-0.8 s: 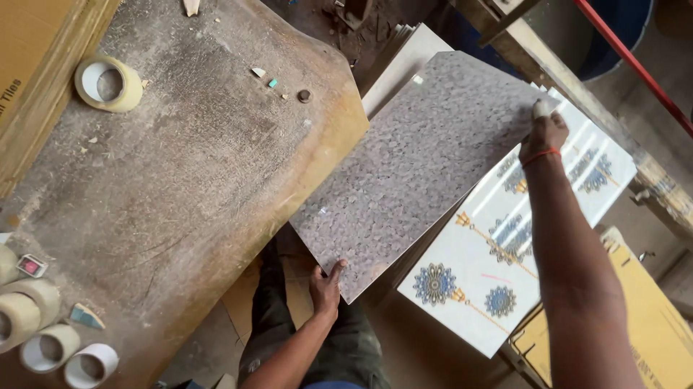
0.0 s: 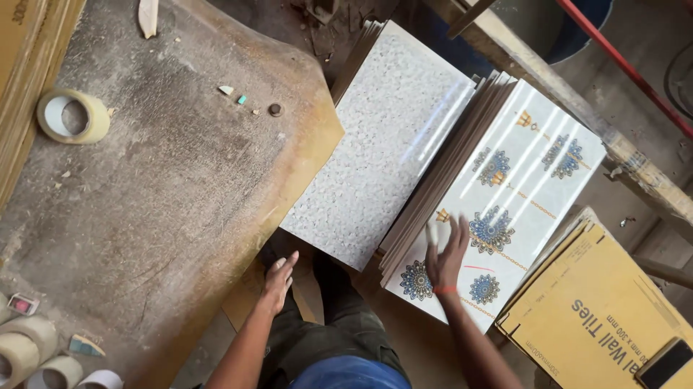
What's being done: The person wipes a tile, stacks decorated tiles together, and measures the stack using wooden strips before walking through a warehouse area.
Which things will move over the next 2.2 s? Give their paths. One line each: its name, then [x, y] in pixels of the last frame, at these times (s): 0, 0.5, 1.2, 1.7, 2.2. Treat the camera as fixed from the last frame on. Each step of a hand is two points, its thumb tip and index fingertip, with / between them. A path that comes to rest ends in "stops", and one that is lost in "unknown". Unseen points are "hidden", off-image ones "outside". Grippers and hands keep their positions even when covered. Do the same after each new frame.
left hand: [296, 257]/[287, 259] [300, 211]/[299, 215] [281, 309]/[272, 300] [245, 366]/[241, 352] outside
right hand: [435, 237]/[454, 216] [434, 289]/[446, 254] [364, 317]/[368, 281] [460, 312]/[469, 310] [445, 316]/[427, 305]

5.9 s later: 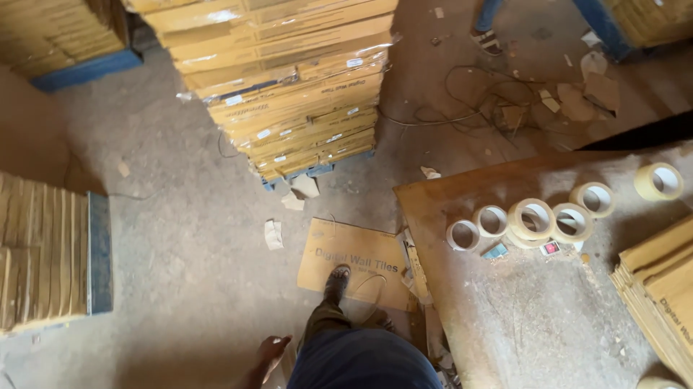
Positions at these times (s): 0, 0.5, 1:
left hand: [293, 333]/[288, 343] [301, 344]/[302, 353] [270, 189]/[264, 182]

